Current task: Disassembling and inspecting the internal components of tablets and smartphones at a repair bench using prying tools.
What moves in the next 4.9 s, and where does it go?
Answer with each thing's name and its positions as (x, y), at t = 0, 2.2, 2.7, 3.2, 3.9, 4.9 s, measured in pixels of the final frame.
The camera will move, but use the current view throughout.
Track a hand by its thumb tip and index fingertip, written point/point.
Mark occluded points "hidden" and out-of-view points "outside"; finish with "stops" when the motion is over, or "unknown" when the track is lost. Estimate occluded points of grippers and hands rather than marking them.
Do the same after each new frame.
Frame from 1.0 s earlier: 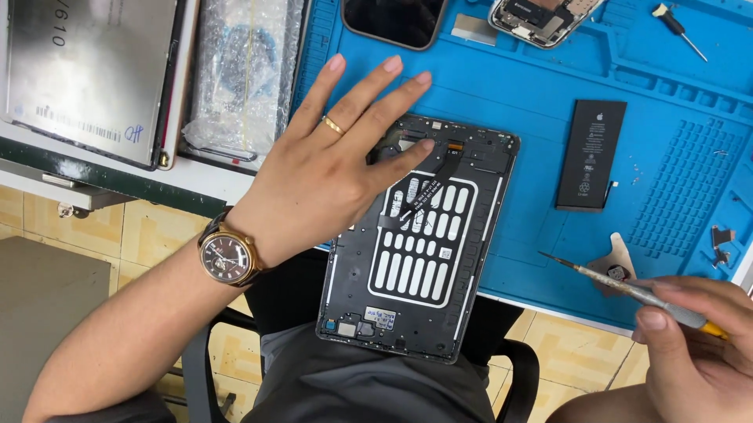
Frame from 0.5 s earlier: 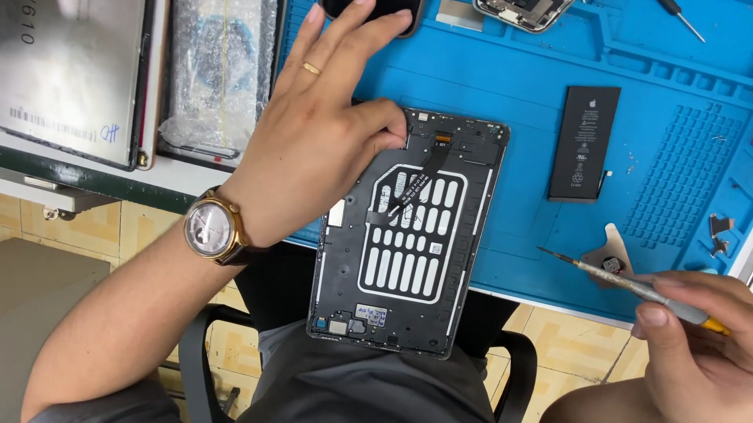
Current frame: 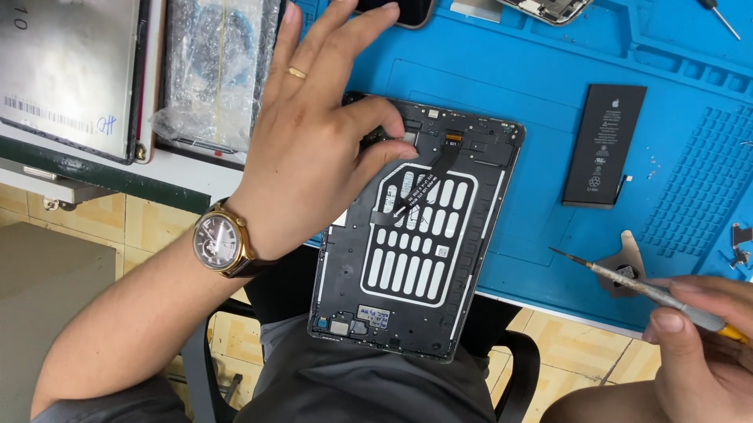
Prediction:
precision screwdriver with yellow end: (657, 295) hidden (673, 303) (674, 303) (674, 320) (655, 334)
left hand: (424, 141)/(392, 137) (325, 333)/(299, 335) (348, 332)/(313, 336) (342, 332)/(326, 330) (367, 324)/(337, 328) (372, 335)/(348, 336)

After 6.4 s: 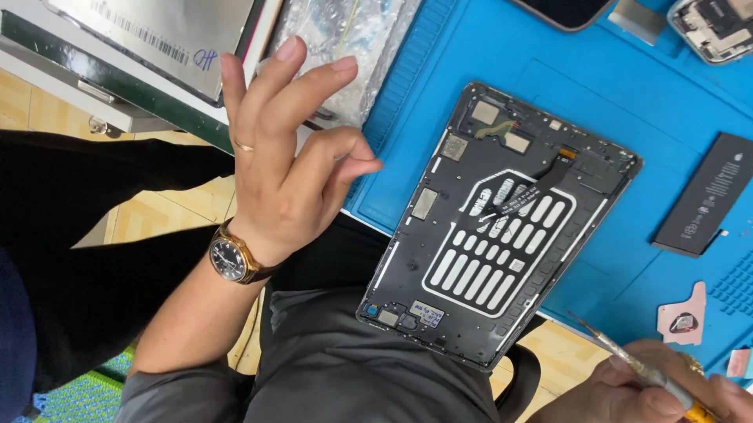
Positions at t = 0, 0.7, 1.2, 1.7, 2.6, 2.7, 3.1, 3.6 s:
precision screwdriver with yellow end: (641, 370) (641, 345) (646, 341) (635, 255) (685, 297) (645, 293) (660, 286) (650, 280)
left hand: (376, 164)/(359, 149) (438, 178)/(401, 201) (422, 164)/(385, 182) (406, 199)/(400, 179) (498, 241)/(483, 226) (496, 240)/(484, 227) (496, 249)/(476, 242) (463, 250)/(447, 253)
right hand: (665, 385)/(727, 369) (654, 366)/(675, 352) (662, 366)/(682, 352) (632, 269)/(656, 256) (639, 299)/(620, 317) (619, 301)/(601, 333) (568, 265)/(648, 210) (563, 244)/(582, 244)

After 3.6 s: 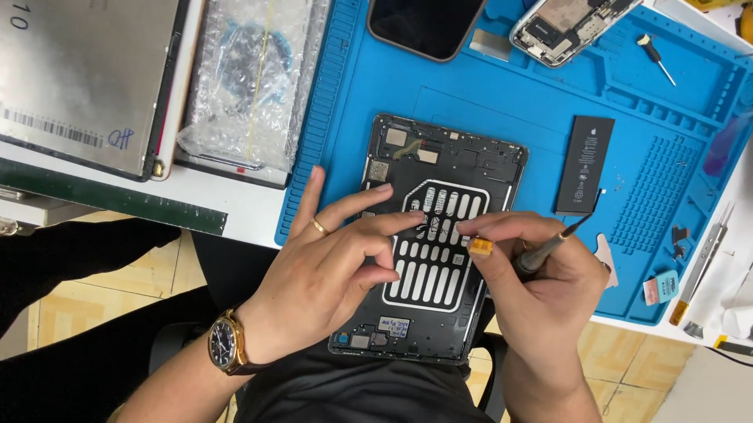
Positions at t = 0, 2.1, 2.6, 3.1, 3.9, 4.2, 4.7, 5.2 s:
opened black tablet chassis: (428, 240) (428, 240) (428, 240) (428, 240) (428, 240) (428, 240) (428, 240) (416, 258)
precision screwdriver with yellow end: (541, 251) hidden hidden (662, 390) (677, 380) (668, 370) outside (710, 278)
left hand: (395, 265)/(382, 271) (308, 238)/(282, 228) (325, 238)/(295, 234) (469, 272)/(411, 266) (653, 61)/(638, 59) (729, 77)/(711, 74) (300, 290)/(310, 297) (370, 337)/(375, 303)
right hand: (475, 238)/(488, 235) (548, 328)/(552, 330) (577, 327)/(598, 325) (648, 343)/(641, 335) (682, 344)/(671, 337) (673, 341)/(672, 333) outside (670, 353)/(678, 343)

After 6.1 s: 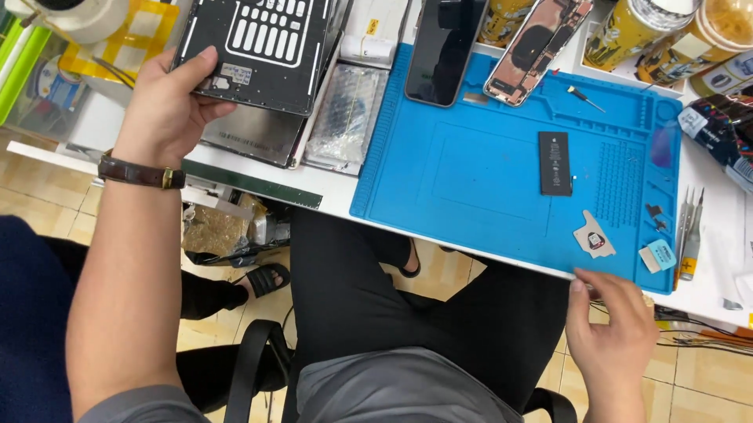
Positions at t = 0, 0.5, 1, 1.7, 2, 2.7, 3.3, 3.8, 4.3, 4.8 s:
opened black tablet chassis: (261, 26) outside outside hidden hidden outside outside outside outside outside
left hand: (213, 51)/(216, 51) outside outside unknown
right hand: (578, 280)/(578, 272) (581, 265)/(579, 259) (609, 270)/(613, 256) (610, 277)/(617, 264) (612, 290)/(620, 278) (362, 29)/outside outside outside outside unknown

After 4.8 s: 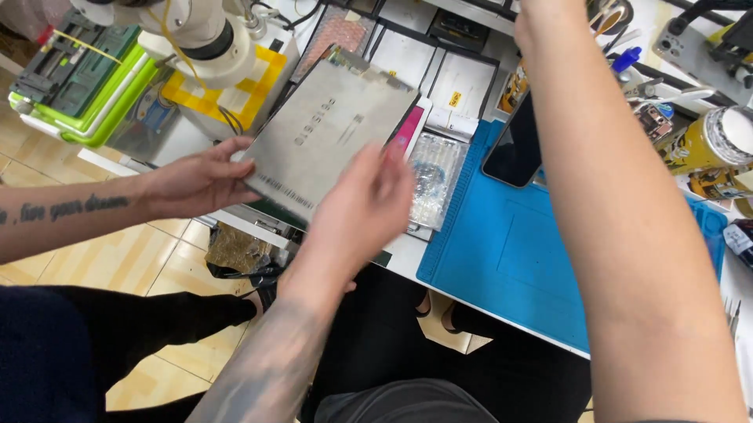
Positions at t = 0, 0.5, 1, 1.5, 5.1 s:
left hand: (352, 170)/(383, 151) outside (447, 7)/(470, 12) (447, 18)/(468, 6) unknown

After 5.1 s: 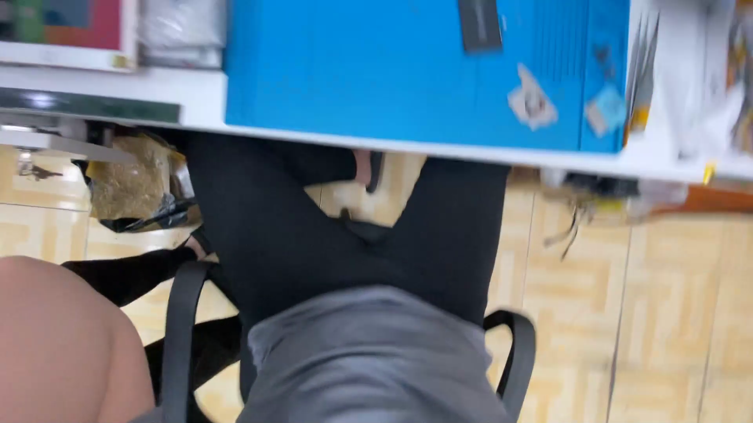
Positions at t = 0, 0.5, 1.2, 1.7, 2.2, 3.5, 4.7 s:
bubble-wrapped phone part: (182, 26) (182, 26) outside (327, 103) (319, 210) (279, 134) (255, 96)

